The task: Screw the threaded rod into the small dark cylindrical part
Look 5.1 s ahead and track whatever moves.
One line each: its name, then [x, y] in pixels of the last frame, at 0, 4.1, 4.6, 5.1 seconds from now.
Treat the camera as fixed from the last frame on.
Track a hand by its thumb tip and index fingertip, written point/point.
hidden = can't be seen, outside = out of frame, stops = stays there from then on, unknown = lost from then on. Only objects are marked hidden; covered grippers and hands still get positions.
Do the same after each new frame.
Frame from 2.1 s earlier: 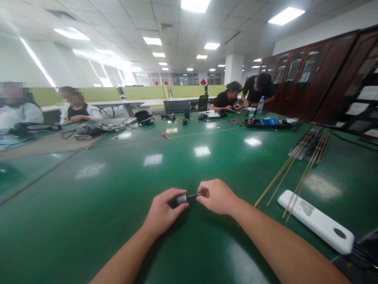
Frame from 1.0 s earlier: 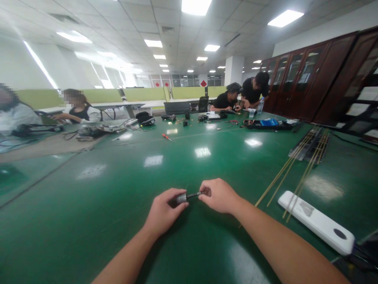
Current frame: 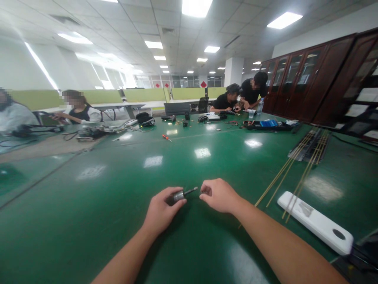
right hand: [201, 196]/[202, 194] [187, 242]/[183, 229] [187, 242]/[183, 229] [188, 216]/[185, 205]

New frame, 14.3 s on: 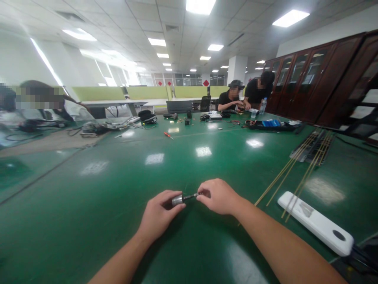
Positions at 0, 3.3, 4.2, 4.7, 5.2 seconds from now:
small cylindrical motor with threaded rod: hidden hidden [125, 209] [182, 209] [181, 207]
right hand: [198, 198]/[199, 197] [190, 256]/[181, 237] [185, 229]/[183, 218] [197, 211]/[188, 193] [193, 212]/[188, 203]

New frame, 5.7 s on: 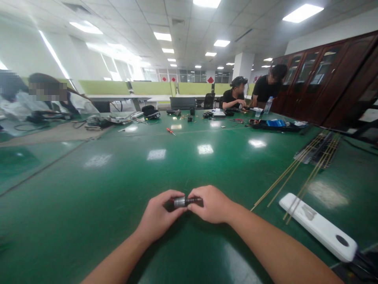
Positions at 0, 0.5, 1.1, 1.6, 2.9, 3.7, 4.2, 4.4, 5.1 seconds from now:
right hand: [190, 208]/[188, 203] [189, 205]/[188, 203] [190, 204]/[189, 203] [191, 204]/[190, 203] [191, 204]/[191, 202] [192, 202]/[193, 201] stops

